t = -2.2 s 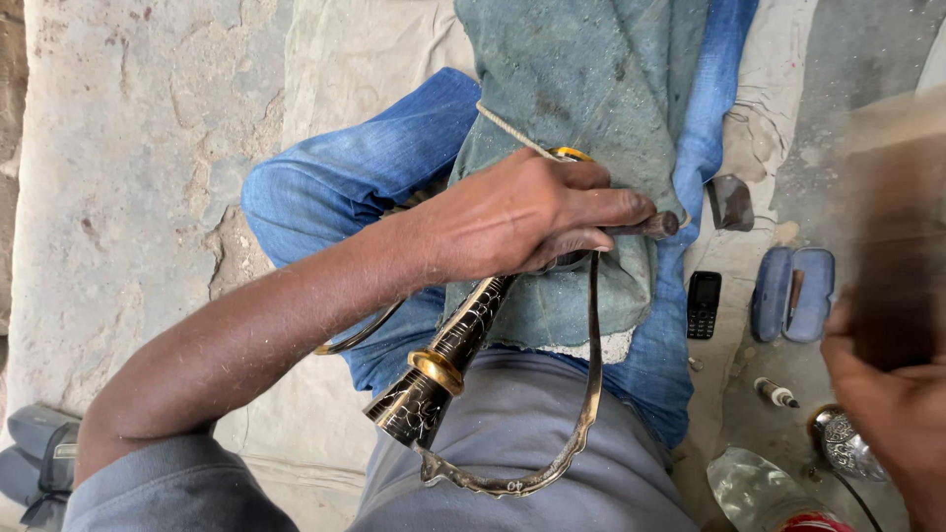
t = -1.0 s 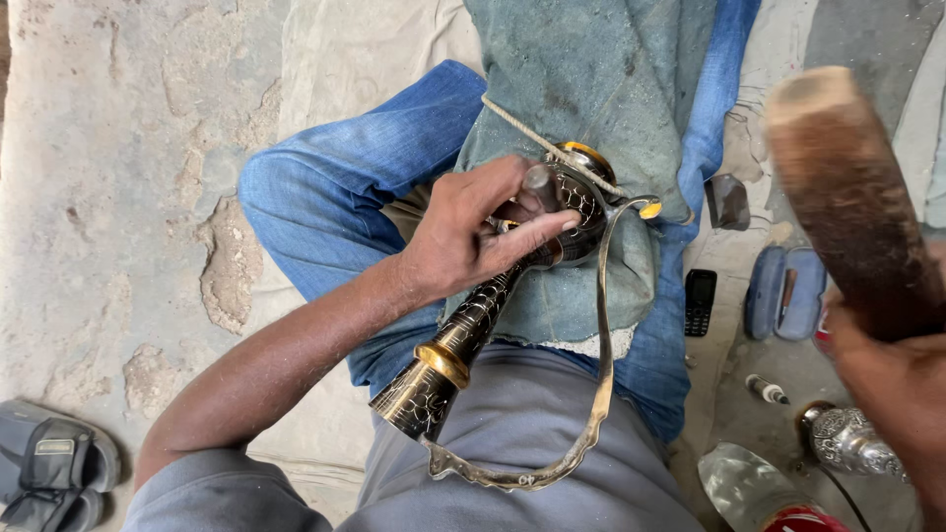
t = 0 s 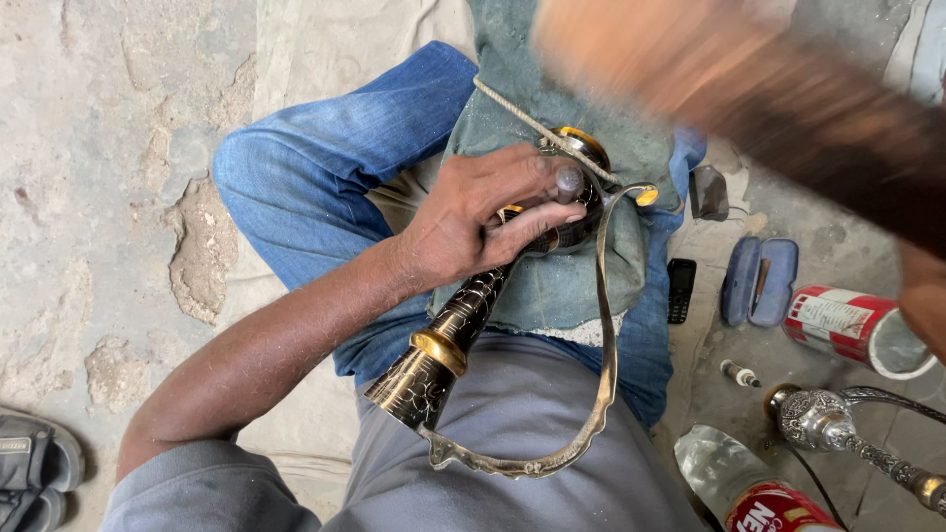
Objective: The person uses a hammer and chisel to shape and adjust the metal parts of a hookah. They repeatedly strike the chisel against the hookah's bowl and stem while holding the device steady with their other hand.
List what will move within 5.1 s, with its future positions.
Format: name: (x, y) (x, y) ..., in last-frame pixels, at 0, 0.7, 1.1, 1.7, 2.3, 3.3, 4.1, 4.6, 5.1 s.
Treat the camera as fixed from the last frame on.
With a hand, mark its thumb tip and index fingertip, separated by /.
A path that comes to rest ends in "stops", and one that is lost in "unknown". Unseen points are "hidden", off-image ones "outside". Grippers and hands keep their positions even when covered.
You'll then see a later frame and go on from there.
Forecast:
wooden stick mallet: (769, 103) (664, 178) (644, 186) (873, 106) (725, 151) (785, 244) (765, 340) (762, 295) (750, 302)
steel chisel: (566, 185) hidden hidden (577, 163) (598, 163) (668, 200) (743, 113) (673, 205) (676, 222)
left hand: (571, 222)/(558, 190) (554, 234)/(559, 195) (541, 236)/(545, 197) (593, 208)/(583, 166) (602, 204)/(587, 164) (651, 224)/(692, 188) (701, 171)/(745, 125) (641, 218)/(709, 187) (640, 220)/(729, 213)
right hand: (889, 209)/(853, 139) (875, 253)/(829, 162) (886, 258)/(844, 175) (798, 208)/(824, 176) (776, 228)/(794, 211) (721, 305)/(742, 290) (720, 313)/(750, 315) (679, 329)/(717, 298) (652, 328)/(679, 316)

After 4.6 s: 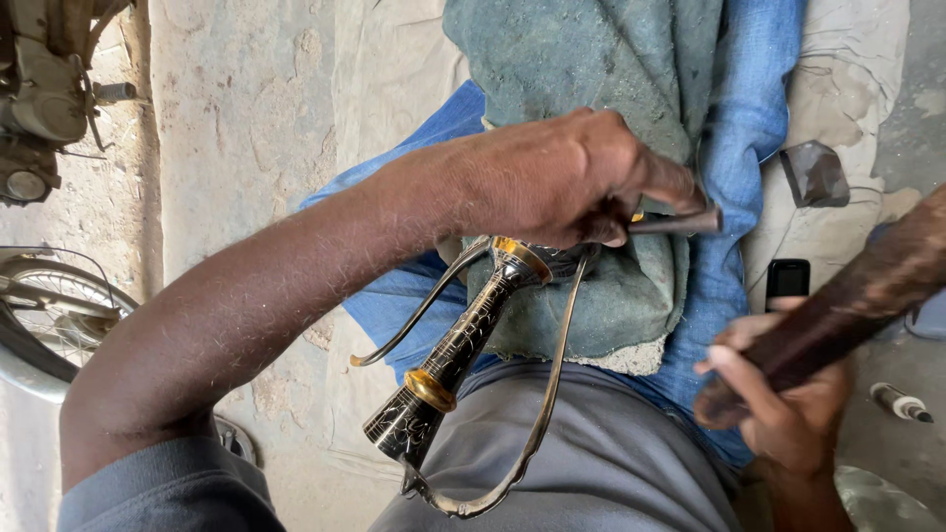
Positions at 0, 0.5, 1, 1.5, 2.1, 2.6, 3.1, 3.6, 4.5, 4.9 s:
wooden stick mallet: (843, 313) (842, 318) (831, 364) (826, 270) (924, 143) (830, 130) (893, 228) (853, 254) (801, 258) (803, 258)
steel chisel: (665, 225) (670, 244) (670, 252) (656, 209) (592, 159) (621, 169) (653, 192) (660, 224) (649, 173) (660, 191)
left hand: (631, 242)/(705, 200) (629, 245)/(733, 227) (649, 220)/(713, 238) (629, 196)/(699, 164) (590, 204)/(579, 146) (604, 206)/(622, 157) (615, 215)/(673, 158) (620, 205)/(690, 181) (628, 198)/(671, 150) (624, 215)/(688, 180)
right hand: (731, 357)/(781, 318) (710, 352)/(744, 338) (700, 339)/(715, 351) (733, 339)/(755, 329) (842, 288)/(883, 245) (869, 255)/(878, 211) (807, 312)/(847, 258) (759, 316)/(805, 296) (729, 335)/(752, 295) (738, 337)/(765, 301)

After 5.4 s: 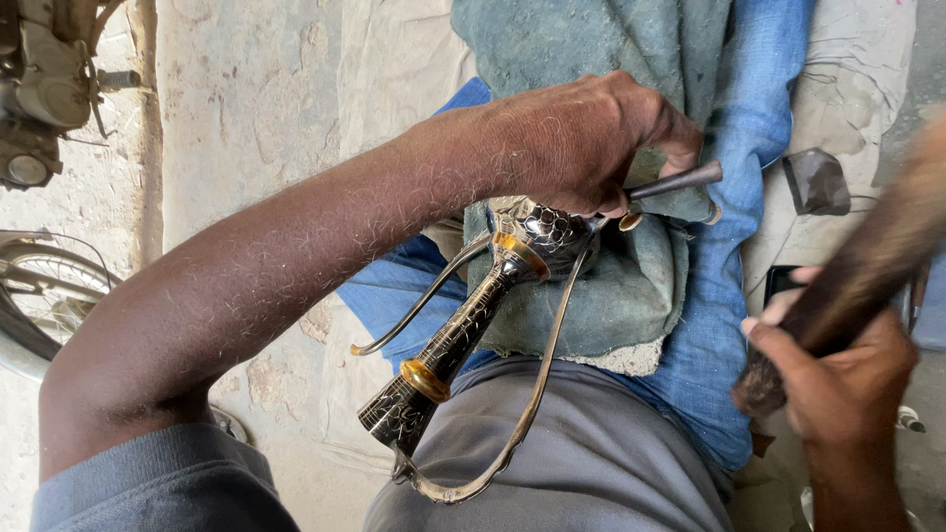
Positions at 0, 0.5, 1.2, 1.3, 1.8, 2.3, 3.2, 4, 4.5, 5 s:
wooden stick mallet: (857, 273) (912, 236) (869, 118) (830, 112) (887, 102) (894, 184) (867, 306) outside outside (861, 63)
steel chisel: (661, 186) (628, 152) (604, 138) (608, 137) (620, 144) (654, 175) (622, 136) (595, 127) (573, 125) (586, 125)
left hand: (630, 225)/(690, 159) (605, 188)/(637, 127) (605, 185)/(597, 125) (603, 186)/(595, 131) (610, 190)/(615, 136) (626, 209)/(673, 156) (611, 177)/(628, 109) (596, 171)/(593, 118) (583, 164)/(559, 119) (603, 169)/(578, 99)
right hand: (762, 323)/(797, 277) (843, 258)/(885, 192) (849, 216)/(865, 180) (850, 224)/(864, 189) (856, 221)/(858, 194) (814, 285)/(844, 234) (777, 316)/(823, 301) (874, 126)/(890, 111) (848, 78)/(879, 75) (827, 135)/(817, 100)

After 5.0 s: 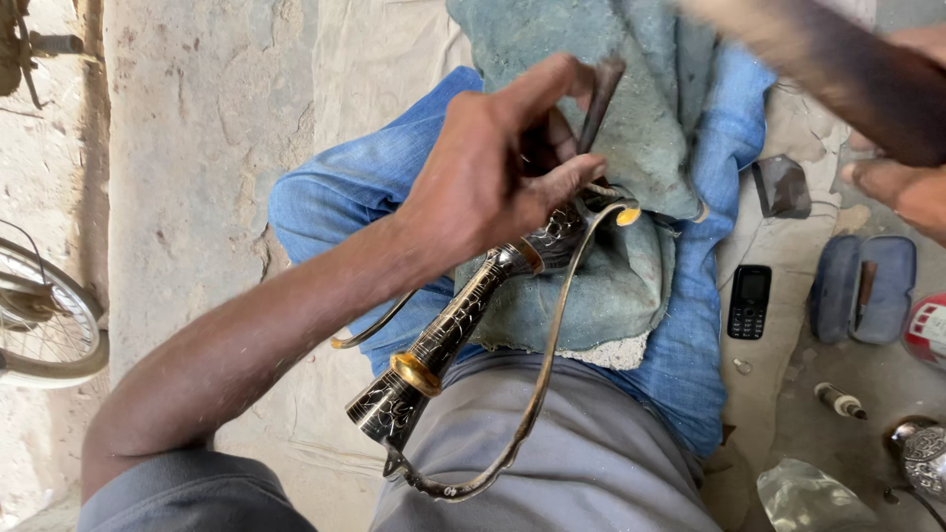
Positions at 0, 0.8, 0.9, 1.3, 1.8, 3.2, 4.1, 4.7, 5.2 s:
wooden stick mallet: (835, 74) (693, 261) (696, 261) (696, 252) (685, 259) (812, 370) (810, 412) (738, 333) (688, 354)
steel chisel: (596, 115) (378, 505) (379, 499) (378, 498) (384, 362) (642, 278) (643, 270) (602, 251) (418, 479)
left hand: (609, 162)/(590, 88) (423, 483)/(401, 444) (405, 475)/(393, 441) (402, 455)/(402, 434) (402, 417)/(407, 406) (614, 257)/(680, 271) (604, 255)/(669, 248) (574, 259)/(633, 244) (384, 466)/(402, 438)
right hand: (802, 141)/(793, 107) (671, 270)/(671, 246) (679, 266)/(677, 245) (673, 267)/(671, 244) (664, 264)/(663, 239) (689, 378)/(715, 382) (702, 371)/(716, 388) (696, 376)/(723, 372) (693, 346)/(712, 320)

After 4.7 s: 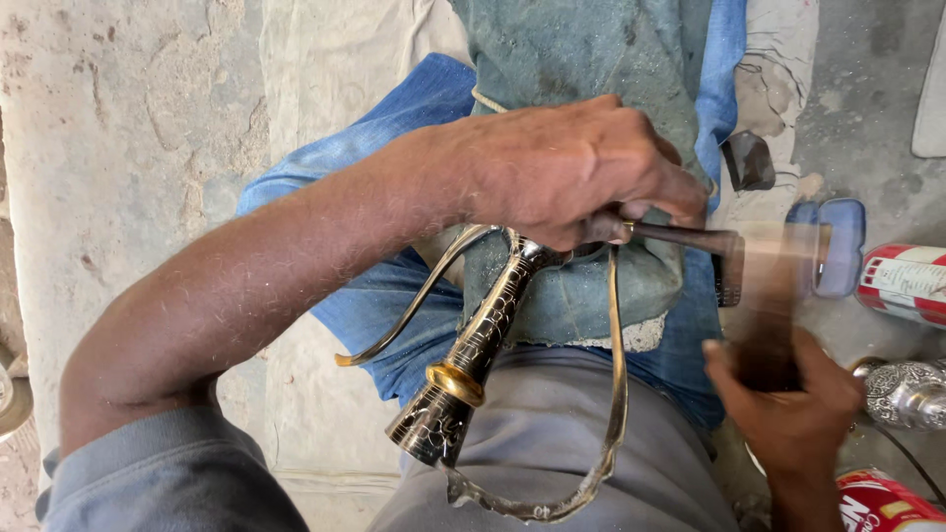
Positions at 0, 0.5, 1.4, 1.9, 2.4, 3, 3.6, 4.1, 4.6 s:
engraved black and gold metal hookah vessel: (511, 284) (511, 284) (546, 263) (531, 278) (532, 277) (564, 290) (566, 287) (574, 292) (570, 295)
wooden stick mallet: (769, 303) (698, 327) (703, 367) (703, 367) (703, 367) (703, 367) (703, 367) (703, 367) (760, 307)
steel chisel: (673, 235) (528, 504) (243, 251) (373, 333) (410, 308) (471, 261) (480, 250) (474, 231) (533, 185)
left hand: (634, 246)/(713, 225) (488, 496)/(498, 462) (263, 324)/(317, 306) (372, 341)/(391, 341) (414, 312)/(418, 325) (475, 280)/(484, 250) (482, 270)/(491, 240) (480, 253)/(484, 244) (532, 226)/(531, 176)
right hand: (722, 349)/(751, 342) (698, 320)/(711, 292) (630, 350)/(638, 328) (709, 335)/(720, 275) (712, 308)/(733, 286) (712, 253)/(694, 232) (633, 162)/(637, 147) (676, 283)/(689, 221) (759, 328)/(789, 262)

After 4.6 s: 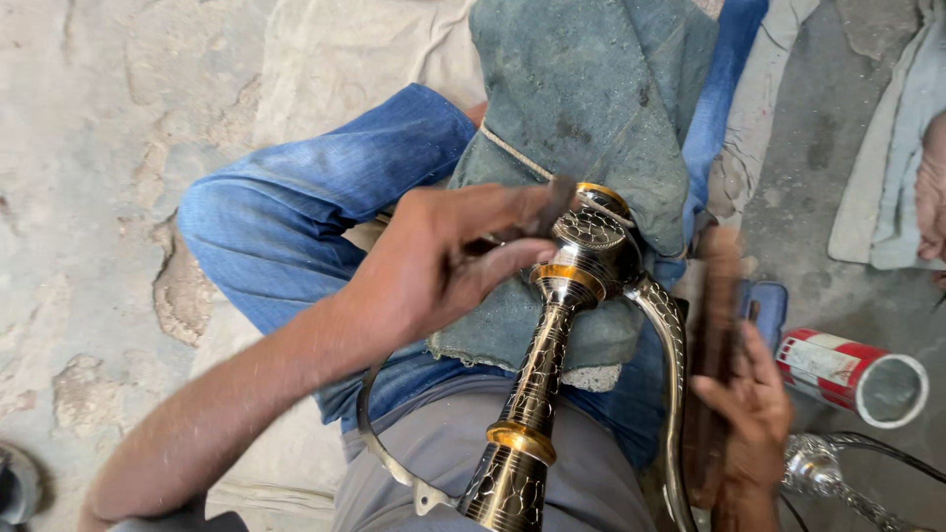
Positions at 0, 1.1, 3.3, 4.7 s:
wooden stick mallet: (712, 362) (796, 246) (753, 162) (832, 145)
steel chisel: (547, 214) (640, 224) (610, 181) (608, 187)
left hand: (539, 252)/(546, 206) (614, 249)/(669, 199) (613, 231)/(612, 169) (600, 236)/(607, 182)
right hand: (702, 382)/(732, 327) (815, 322)/(827, 285) (849, 198)/(853, 200) (829, 266)/(845, 251)

